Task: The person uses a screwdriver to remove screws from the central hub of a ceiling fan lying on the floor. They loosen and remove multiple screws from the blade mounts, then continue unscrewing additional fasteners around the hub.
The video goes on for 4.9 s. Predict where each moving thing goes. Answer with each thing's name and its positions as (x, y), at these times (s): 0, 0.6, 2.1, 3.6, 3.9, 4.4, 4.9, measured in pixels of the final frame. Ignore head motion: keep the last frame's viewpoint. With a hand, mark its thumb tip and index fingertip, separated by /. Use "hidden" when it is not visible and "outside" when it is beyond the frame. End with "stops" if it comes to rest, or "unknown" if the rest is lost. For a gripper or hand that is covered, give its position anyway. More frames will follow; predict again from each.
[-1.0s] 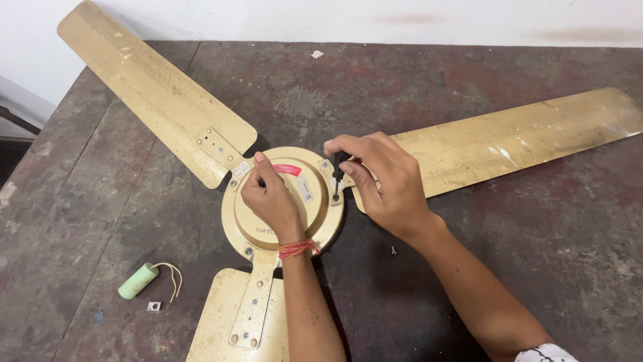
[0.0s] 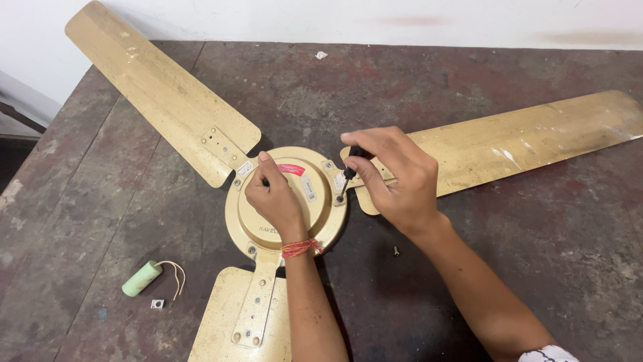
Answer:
right hand: (346, 157)/(348, 135) (351, 163)/(344, 139) (360, 151)/(349, 135) (352, 159)/(349, 129) (341, 168)/(348, 137) (342, 171)/(341, 141) (341, 176)/(341, 143)

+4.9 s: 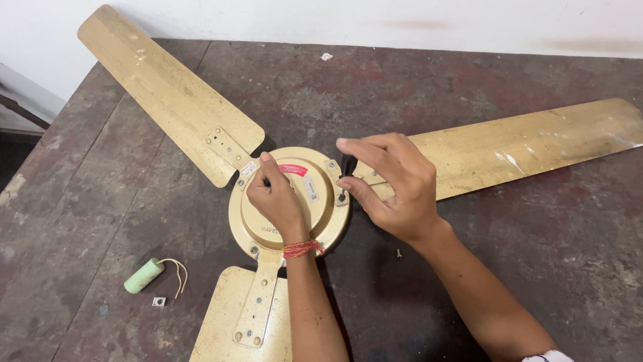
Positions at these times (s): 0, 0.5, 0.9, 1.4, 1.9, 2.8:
right hand: (345, 176)/(347, 143) (350, 169)/(354, 144) (352, 169)/(356, 145) (349, 174)/(349, 146) (344, 177)/(347, 149) (358, 163)/(356, 137)

